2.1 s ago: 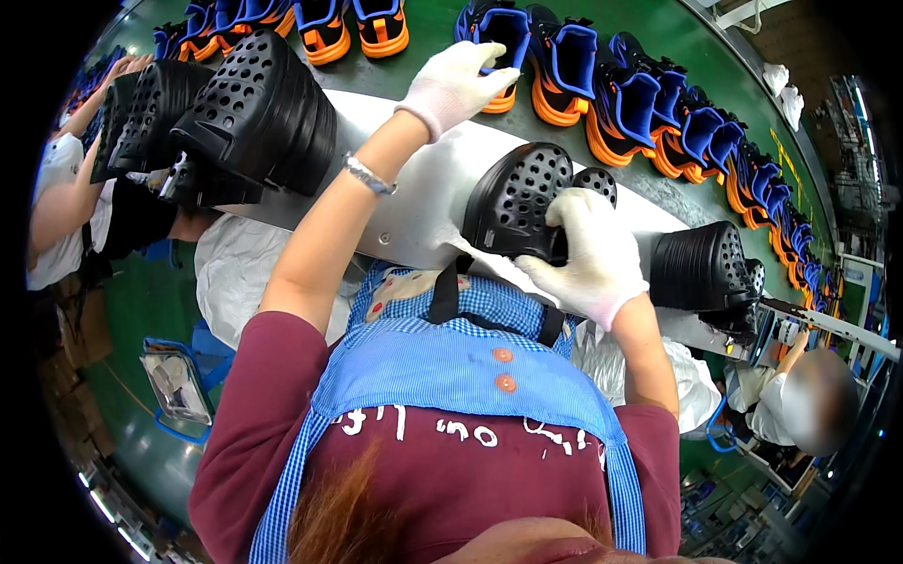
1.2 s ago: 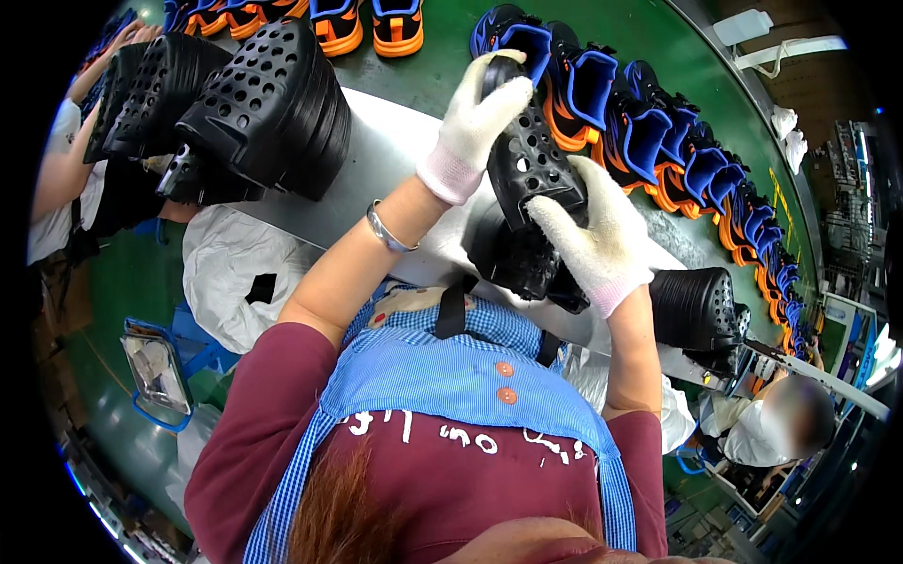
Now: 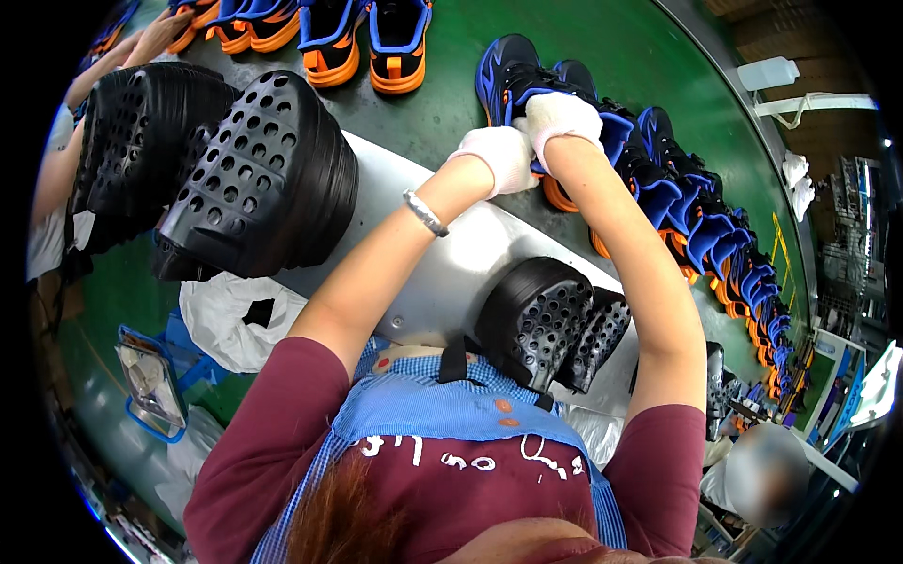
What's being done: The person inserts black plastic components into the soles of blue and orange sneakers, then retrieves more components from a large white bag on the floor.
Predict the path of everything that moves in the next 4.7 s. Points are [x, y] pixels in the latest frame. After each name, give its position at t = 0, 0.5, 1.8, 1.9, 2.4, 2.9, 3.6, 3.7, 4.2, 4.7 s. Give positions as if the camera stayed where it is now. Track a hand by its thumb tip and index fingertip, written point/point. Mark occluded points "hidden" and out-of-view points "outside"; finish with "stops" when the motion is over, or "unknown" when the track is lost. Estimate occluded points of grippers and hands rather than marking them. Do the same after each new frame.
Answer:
black perforated plastic insert: [601, 338] [601, 338] [601, 338] [600, 368] [628, 319] [562, 255] [564, 161] [569, 158] hidden hidden
blue and orange sneaker: [516, 96] [511, 75] [417, 73] stops
blue and orange sneaker: [586, 106] [586, 106] [586, 106] [586, 106] [586, 106] [586, 106] [542, 85] [539, 85] [528, 81] [518, 79]
left hand: [538, 180]/[516, 165] [540, 177]/[520, 163] [530, 209]/[533, 181] [562, 230]/[559, 204] [611, 252]/[575, 221] [599, 234]/[597, 226] [544, 186]/[542, 144] [541, 182]/[541, 139] [534, 157]/[526, 143] [527, 159]/[504, 159]
right hand: [527, 123]/[534, 122] [534, 98]/[537, 103] [573, 372]/[605, 330] [591, 382]/[617, 341] [642, 343]/[675, 284] [605, 298]/[618, 239] [589, 197]/[613, 206] [596, 175]/[612, 190] [528, 96]/[552, 106] [508, 83]/[519, 91]

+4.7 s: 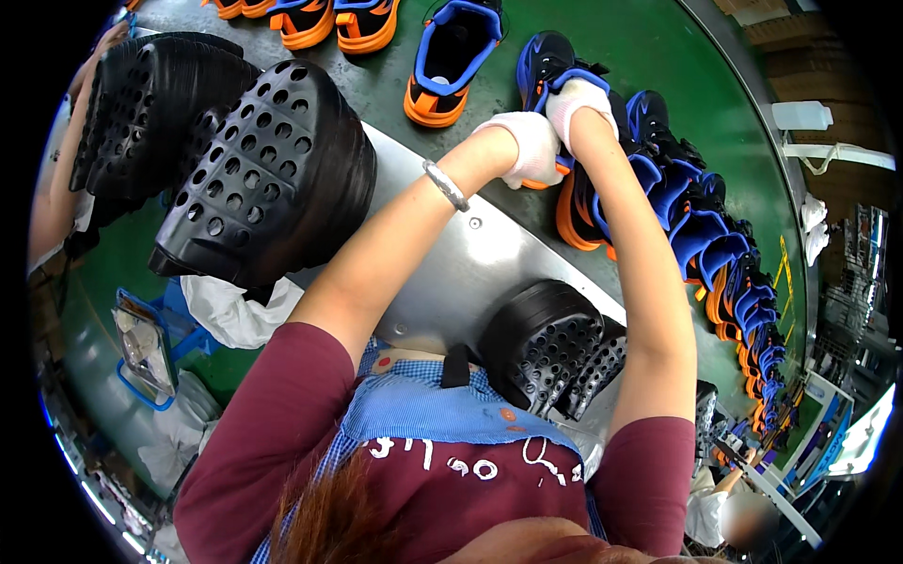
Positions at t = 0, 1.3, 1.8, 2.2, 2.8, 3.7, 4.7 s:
black perforated plastic insert: [557, 360] [556, 342] [561, 282] [563, 227] [609, 170] hidden hidden
blue and orange sneaker: [553, 87] [507, 89] stops
blue and orange sneaker: [590, 197] [590, 197] [590, 197] [590, 197] [572, 138] [549, 119] [535, 92]
left hand: [555, 178]/[531, 174] [542, 222]/[546, 201] [580, 247]/[608, 223] [564, 191]/[584, 189] [562, 197]/[571, 180] [555, 198]/[540, 183] [576, 207]/[590, 167]
right hand: [544, 93]/[554, 101] [531, 405]/[568, 376] [568, 380]/[609, 333] [579, 308]/[604, 292] [637, 188]/[656, 199] [560, 123]/[569, 125] [561, 399]/[599, 368]

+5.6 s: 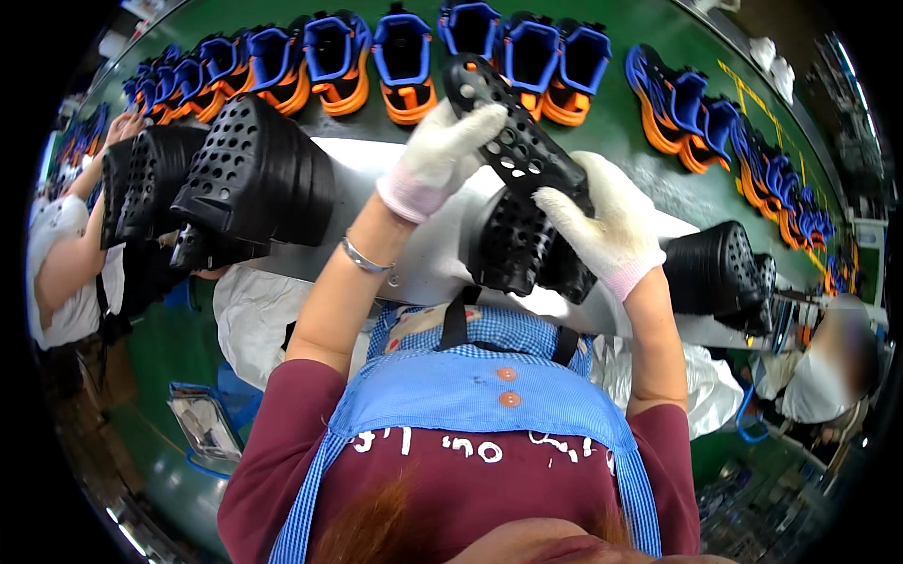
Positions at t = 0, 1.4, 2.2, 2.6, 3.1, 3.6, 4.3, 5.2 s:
black perforated plastic insert: [514, 240] [514, 240] [514, 240] [528, 228] [537, 231] [500, 149] [510, 76] hidden
blue and orange sneaker: [470, 35] [434, 36] [428, 44] [428, 67] [401, 55] stops
blue and orange sneaker: [528, 63] [528, 63] [528, 63] [528, 63] [528, 63] [528, 63] [467, 34] [465, 47]
left hand: [491, 108]/[507, 97] [463, 101]/[453, 109] [452, 94]/[440, 102] [451, 88]/[430, 53] [500, 148]/[496, 125] [478, 110]/[502, 112] [462, 83]/[462, 61] [499, 99]/[487, 94]
right hand: [538, 198]/[563, 166] [434, 58]/[450, 62] [416, 52]/[433, 43] [524, 294]/[537, 232] [555, 295]/[577, 262] [517, 225]/[543, 165] [518, 87]/[537, 94] [463, 44]/[475, 46]

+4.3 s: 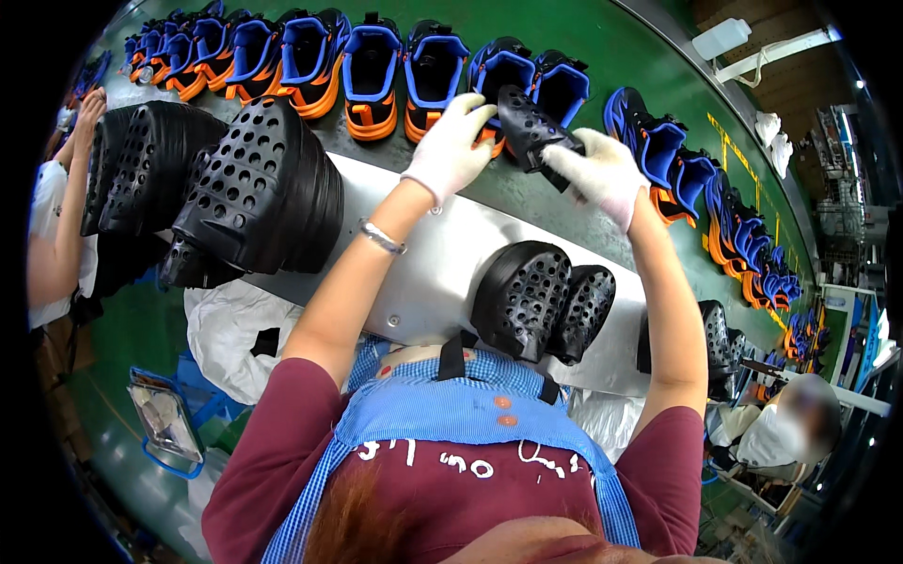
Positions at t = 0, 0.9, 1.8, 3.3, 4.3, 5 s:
black perforated plastic insert: [584, 310] [584, 310] [584, 310] [613, 303] [522, 170] [537, 116]
blue and orange sneaker: [498, 78] [489, 85] [488, 95] [456, 78] [407, 81] [407, 81]
blue and orange sneaker: [560, 92] [560, 92] [560, 92] [560, 92] [560, 92] [498, 81]
left hand: [487, 131]/[491, 107] [516, 150]/[504, 142] [496, 150]/[475, 139] [501, 104]/[470, 75] [520, 162]/[526, 148] [510, 138]/[510, 121]
right hand: [547, 155]/[560, 161] [490, 85]/[499, 88] [562, 154]/[575, 151] [598, 348]/[629, 319] [529, 220]/[561, 199] [563, 116]/[583, 141]

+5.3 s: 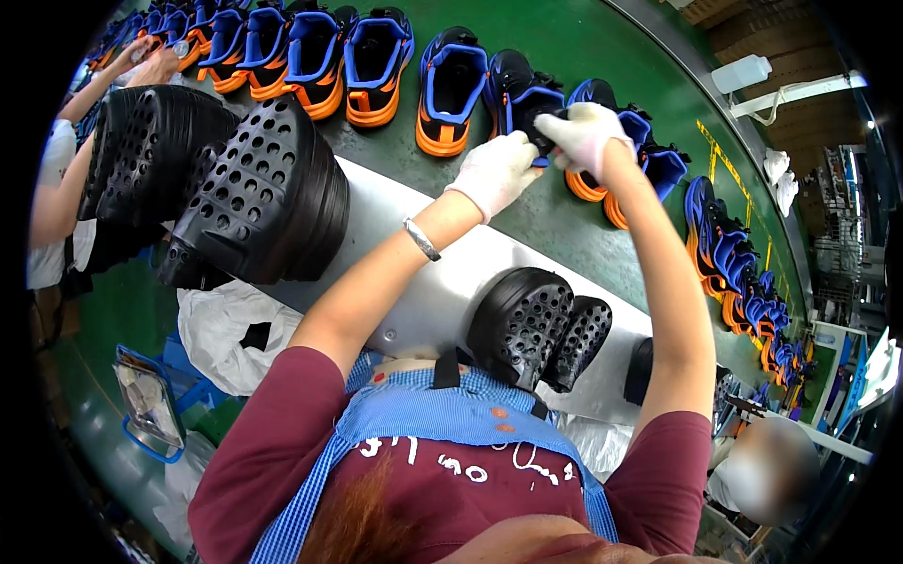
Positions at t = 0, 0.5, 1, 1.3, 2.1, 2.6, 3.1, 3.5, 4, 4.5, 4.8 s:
black perforated plastic insert: [535, 324] [535, 324] [535, 324] [540, 322] [566, 311] [578, 263] [608, 184] [598, 155] hidden hidden hidden
blue and orange sneaker: [525, 106] [509, 100] [503, 111] [510, 132] [462, 104] stops
blue and orange sneaker: [600, 120] [600, 120] [600, 120] [600, 120] [600, 120] [600, 120] [576, 105] [553, 139] [543, 133] [535, 130] [532, 129]
left hand: [534, 171]/[530, 161] [515, 177]/[502, 174] [501, 153]/[487, 143] [528, 172]/[521, 137] [600, 252]/[605, 273] [604, 190]/[591, 182] [571, 165]/[569, 149] [554, 202]/[561, 190] [547, 202]/[553, 191] [552, 209]/[536, 195] [551, 207]/[536, 196]
right hand: [543, 122]/[562, 146] [496, 108]/[513, 108] [539, 248]/[561, 217] [525, 383]/[553, 341] [586, 371]/[610, 321] [578, 291]/[600, 257] [622, 214]/[636, 207] [604, 167]/[621, 169] [571, 153]/[588, 158] [541, 142]/[542, 141] [536, 131]/[538, 129]

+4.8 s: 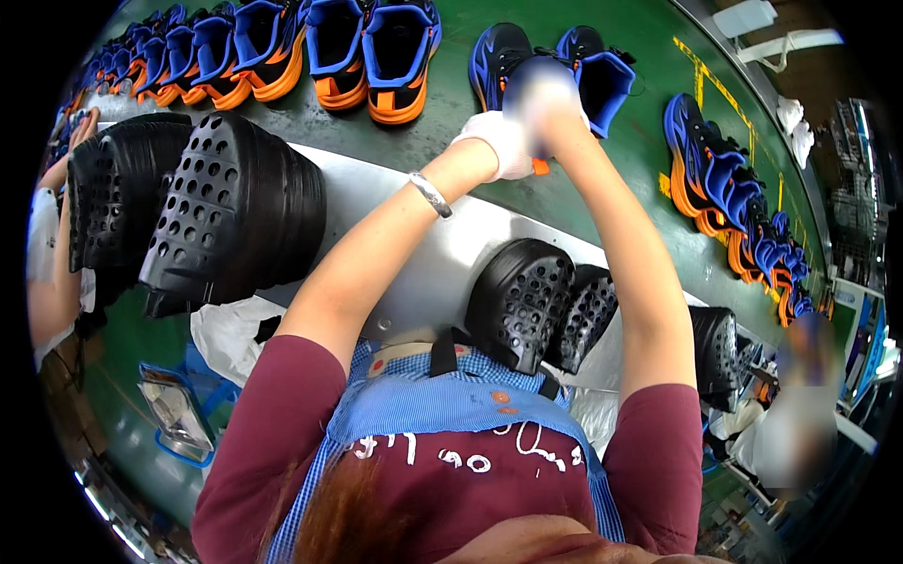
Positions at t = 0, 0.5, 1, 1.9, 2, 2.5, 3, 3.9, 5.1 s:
black perforated plastic insert: [587, 313] [587, 313] [601, 334] [602, 194] [607, 182] [620, 158] hidden hidden hidden
blue and orange sneaker: [508, 82] [494, 110] [511, 98] [473, 83] stops
blue and orange sneaker: [598, 82] [598, 82] [598, 82] [598, 82] [598, 82] [558, 77] [548, 101] [535, 103] [492, 90]
left hand: [538, 164]/[522, 153] [502, 140]/[487, 116] [551, 192]/[552, 148] [609, 206]/[614, 200] [618, 196]/[616, 190] [561, 147]/[559, 127] [561, 179]/[557, 162] [536, 162]/[522, 145] [475, 138]/[483, 89]
right hand: [513, 83]/[516, 81] [588, 308]/[611, 272] [583, 376]/[617, 333] [599, 251]/[627, 244] [608, 239]/[631, 241] [636, 188]/[656, 203] [567, 113]/[590, 122] [575, 102]/[580, 95] [522, 354]/[551, 311]

